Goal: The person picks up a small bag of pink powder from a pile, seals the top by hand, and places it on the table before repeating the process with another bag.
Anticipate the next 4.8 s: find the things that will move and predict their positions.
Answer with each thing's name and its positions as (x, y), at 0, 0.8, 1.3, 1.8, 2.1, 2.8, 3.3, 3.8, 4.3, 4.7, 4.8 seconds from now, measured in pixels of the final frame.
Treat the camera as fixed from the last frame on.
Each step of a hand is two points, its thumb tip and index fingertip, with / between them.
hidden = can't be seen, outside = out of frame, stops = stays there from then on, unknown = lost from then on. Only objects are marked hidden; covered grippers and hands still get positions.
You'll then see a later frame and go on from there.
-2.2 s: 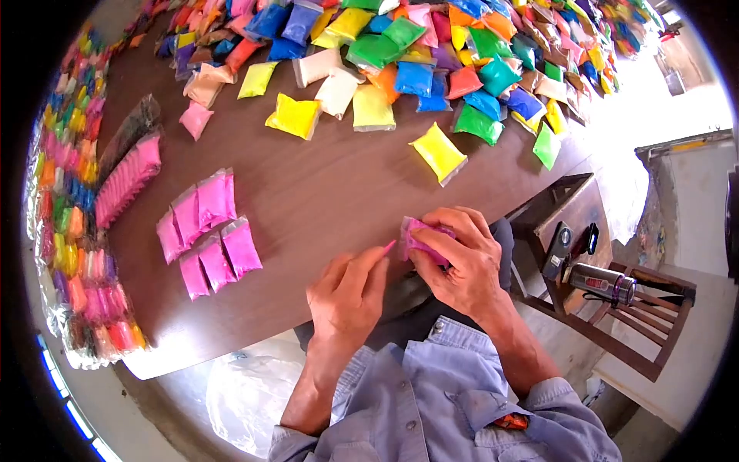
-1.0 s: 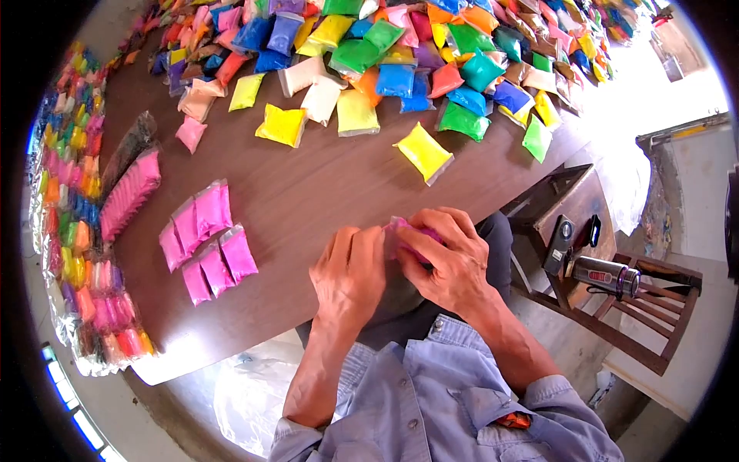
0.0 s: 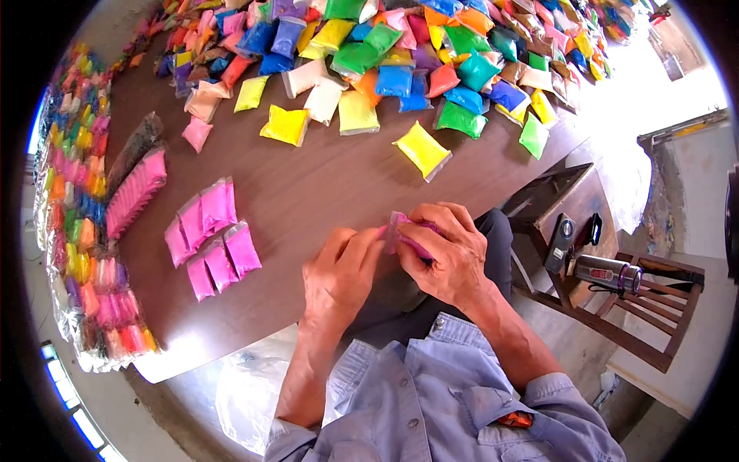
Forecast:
thin pink stick tool: (382, 231) (389, 231) (361, 210) (391, 227) hidden hidden hidden (393, 218) stops
left hand: (372, 242)/(371, 233) (380, 243)/(379, 238) (363, 229)/(360, 230) (381, 238)/(379, 236) (384, 239)/(380, 239) (377, 237)/(376, 235) (381, 237)/(380, 240) (373, 240)/(381, 224) (376, 239)/(383, 222) stops

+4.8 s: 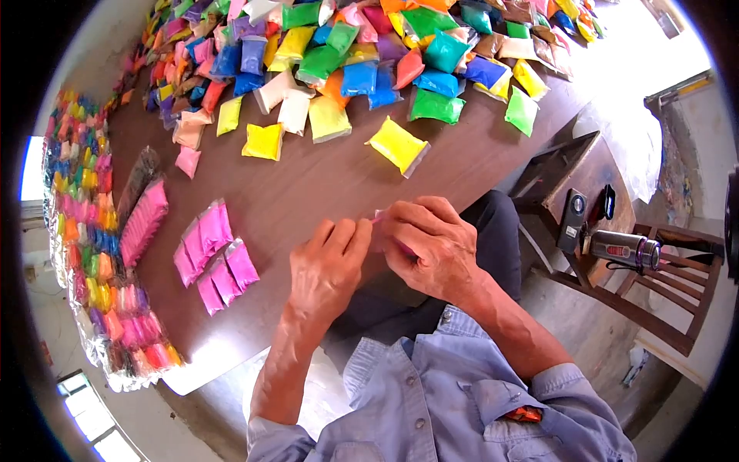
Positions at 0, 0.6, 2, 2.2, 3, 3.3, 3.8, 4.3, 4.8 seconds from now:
thin pink stick tool: (374, 219) (367, 208) (353, 255) (352, 244) (363, 232) (365, 250) (365, 249) (355, 260) (365, 266)
left hand: (356, 246)/(364, 222) (353, 235)/(357, 222) (345, 264)/(342, 258) (344, 253)/(341, 248) (350, 239)/(349, 232) (349, 250)/(351, 243) (346, 260)/(348, 257) (344, 265)/(345, 258) (351, 276)/(355, 270)
right hand: (393, 242)/(391, 230) (395, 241)/(390, 232) (392, 247)/(386, 229) (390, 253)/(384, 234) (388, 257)/(379, 235) (387, 256)/(376, 234) stops

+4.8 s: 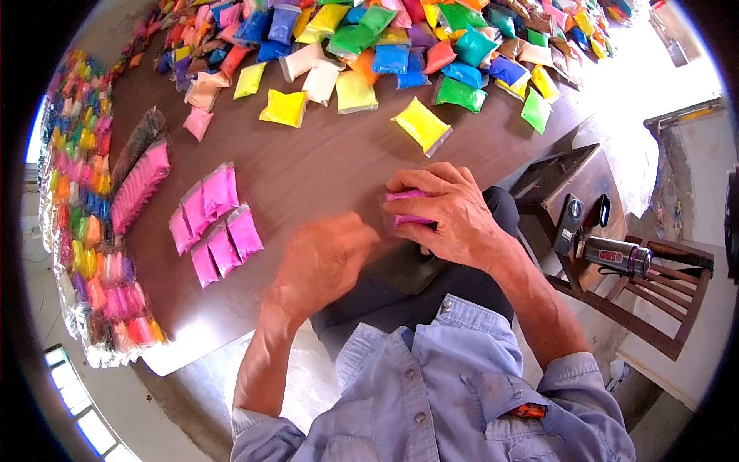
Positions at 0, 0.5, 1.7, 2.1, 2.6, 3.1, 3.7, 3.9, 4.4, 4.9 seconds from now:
small pink powder bag: (406, 209) (411, 212) (417, 216) (424, 218) (461, 218) (563, 214) (549, 216) (542, 217) (481, 224) (429, 238)
thin pink stick tool: (381, 239) (380, 238) hidden hidden (356, 173) (398, 175) (445, 178) hidden hidden hidden
left hand: (366, 249)/(371, 242) (364, 241)/(364, 239) (385, 198)/(379, 199) (389, 209)/(386, 210) (353, 186)/(351, 181) (417, 209)/(421, 203) (443, 190)/(445, 192) (477, 200)/(478, 198) (473, 240)/(475, 236) (411, 237)/(409, 233)
right hand: (405, 232)/(392, 207) (406, 228)/(398, 201) (411, 237)/(417, 218) (426, 244)/(423, 222) (460, 231)/(469, 211) (578, 220)/(559, 210) (558, 223)/(549, 215) (552, 225)/(541, 212) (494, 231)/(477, 223) (440, 240)/(428, 238)

